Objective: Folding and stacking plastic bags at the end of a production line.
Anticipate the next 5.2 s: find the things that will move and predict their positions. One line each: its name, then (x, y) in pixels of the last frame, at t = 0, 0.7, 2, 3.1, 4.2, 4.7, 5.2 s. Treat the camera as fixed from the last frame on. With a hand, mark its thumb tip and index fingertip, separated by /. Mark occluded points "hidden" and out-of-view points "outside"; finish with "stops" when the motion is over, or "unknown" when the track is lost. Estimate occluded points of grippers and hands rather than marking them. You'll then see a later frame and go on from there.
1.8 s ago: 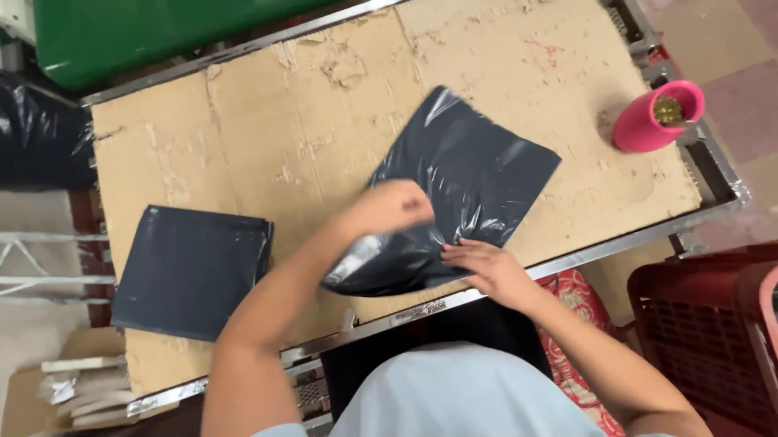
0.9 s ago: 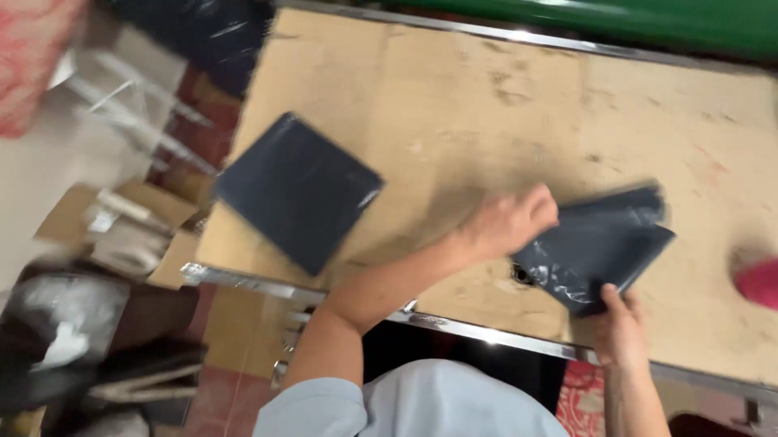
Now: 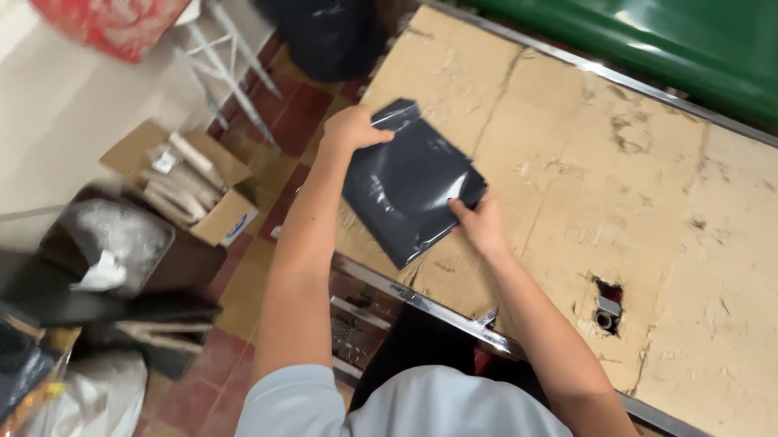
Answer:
black plastic bag: (411, 182) (669, 349) outside hidden hidden hidden hidden
black plastic bag: hidden hidden hidden hidden outside (601, 58) (555, 130)
black plastic bag: hidden hidden hidden hidden outside (749, 202) (730, 259)
left hand: (393, 136)/(370, 128) (713, 348)/(739, 299) outside outside (553, 21)/(547, 40) (506, 147)/(496, 126) unknown
right hand: (452, 199)/(464, 188) (662, 361)/(676, 331) outside unknown

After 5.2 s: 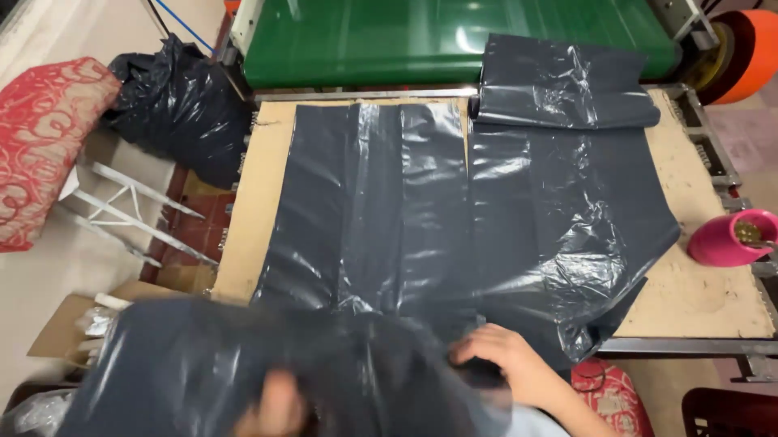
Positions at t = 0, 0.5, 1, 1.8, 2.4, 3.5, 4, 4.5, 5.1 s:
black plastic bag: (362, 160) (367, 211) (366, 205) (368, 202) (365, 201) (347, 243) (355, 246) (351, 277) (333, 259)
right hand: (467, 384)/(464, 354) (452, 230)/(452, 228) (464, 231)/(464, 228) (457, 164)/(463, 159) (421, 136)/(428, 123) (363, 197)/(362, 185) (409, 219)/(432, 189) (351, 356)/(347, 329) (435, 284)/(425, 280)

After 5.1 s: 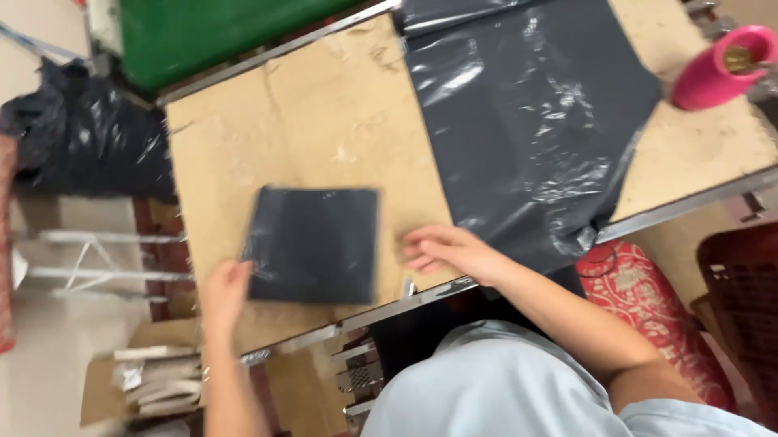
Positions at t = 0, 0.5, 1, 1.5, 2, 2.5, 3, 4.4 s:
black plastic bag: (312, 245) (294, 253) stops
black plastic bag: (529, 121) (530, 135) (535, 108) (597, 242) (530, 192) (503, 169) (508, 169) (478, 130)
left hand: (252, 261)/(248, 263) (489, 294)/(509, 237) (497, 211)/(512, 198) (561, 419)/(565, 406) (422, 122)/(432, 97) (407, 114)/(391, 116) (416, 118)/(400, 123) (380, 205)/(384, 174)
right hand: (422, 237)/(411, 234) (595, 245)/(587, 256) (534, 284)/(520, 281) (755, 253)/(764, 262) (714, 161)/(715, 138) (602, 89)/(621, 76) (583, 59)/(599, 58) (599, 115)/(572, 110)

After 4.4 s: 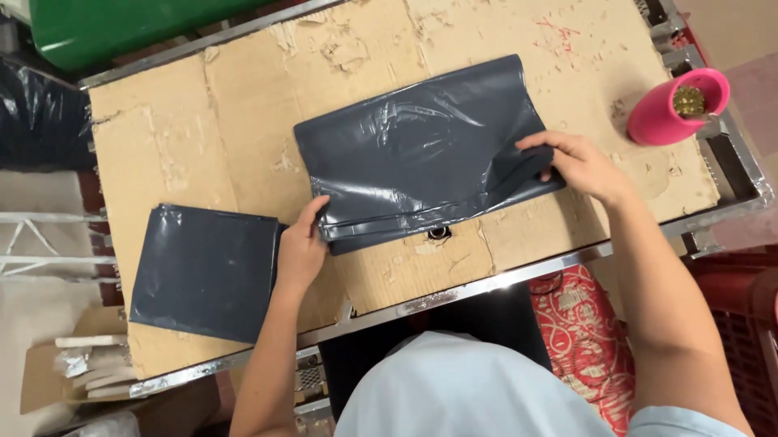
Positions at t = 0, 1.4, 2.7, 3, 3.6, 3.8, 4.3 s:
black plastic bag: (425, 152) (423, 162) (479, 187) (223, 253) (192, 289) (199, 288) (233, 363)
left hand: (317, 227)/(323, 194) (379, 261)/(364, 235) (430, 188)/(406, 183) (138, 284)/(108, 295) (149, 265)/(132, 263) (164, 261)/(145, 253) (214, 362)/(208, 343)
right hand: (547, 149)/(521, 140) (421, 230)/(417, 167) (512, 210)/(515, 203) (330, 241)/(331, 220) (239, 285)/(243, 264) (245, 281)/(254, 243) (313, 313)/(298, 270)

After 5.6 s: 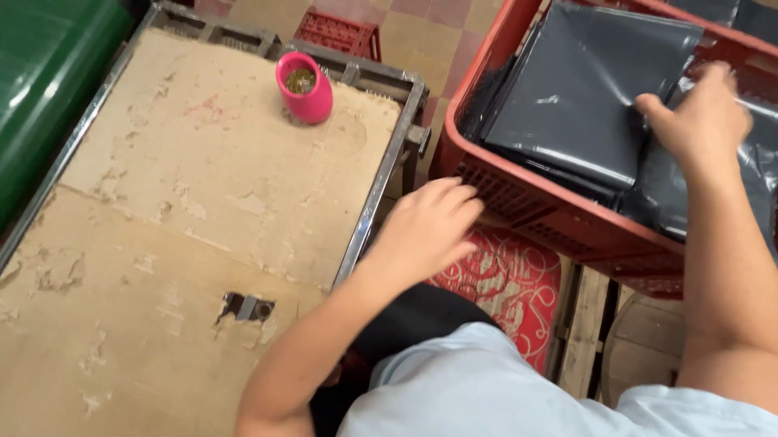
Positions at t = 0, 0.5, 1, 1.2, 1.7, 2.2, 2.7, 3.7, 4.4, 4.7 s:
black plastic bag: (590, 91) (568, 110) (436, 142) stops
pink mate cup with metal straw: (304, 89) (304, 89) (304, 89) (304, 89) (286, 102) (248, 304) (233, 354) (167, 377) (225, 124) (242, 97)
left hand: (470, 251)/(474, 210) (550, 238)/(559, 172) (438, 280)/(433, 246) (311, 322)/(304, 308) (190, 419)/(192, 409) (155, 383)/(158, 378) (160, 382)/(162, 377) (172, 378)/(173, 374) stops
right hand: (642, 94)/(681, 83) (548, 118)/(548, 51) (389, 167)/(384, 116) (317, 130)/(328, 69) (271, 140)/(266, 78) (246, 373)/(185, 256) (251, 423)/(190, 297) (240, 425)/(184, 295) (270, 153)/(265, 80) (285, 117)/(283, 58)

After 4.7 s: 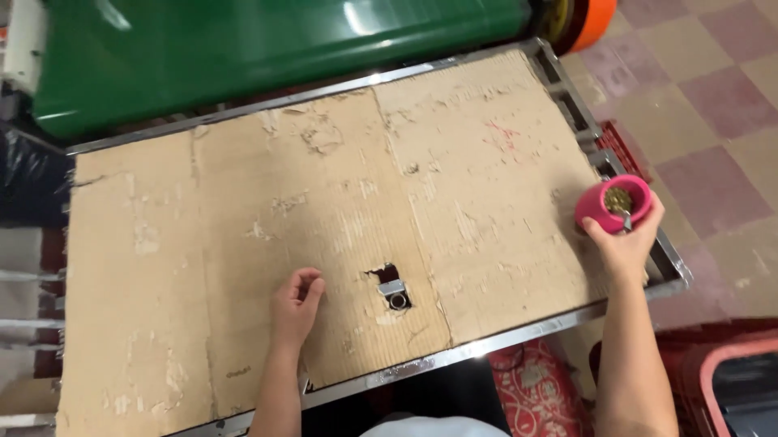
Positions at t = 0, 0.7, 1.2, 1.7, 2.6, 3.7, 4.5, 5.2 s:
pink mate cup with metal straw: (613, 205) (579, 214) stops
left hand: (319, 281)/(321, 279) (319, 283)/(322, 282) (310, 271)/(314, 274) (290, 241)/(290, 250) (291, 243)/(289, 251) (291, 243)/(288, 252) (315, 269)/(306, 241) (305, 246)/(241, 211)
right hand: (586, 220)/(639, 187) (598, 229)/(667, 215) (444, 212)/(446, 200) (424, 210)/(427, 201) (427, 208)/(428, 201) (429, 209)/(426, 206) (316, 289)/(305, 252) (387, 204)/(430, 172)

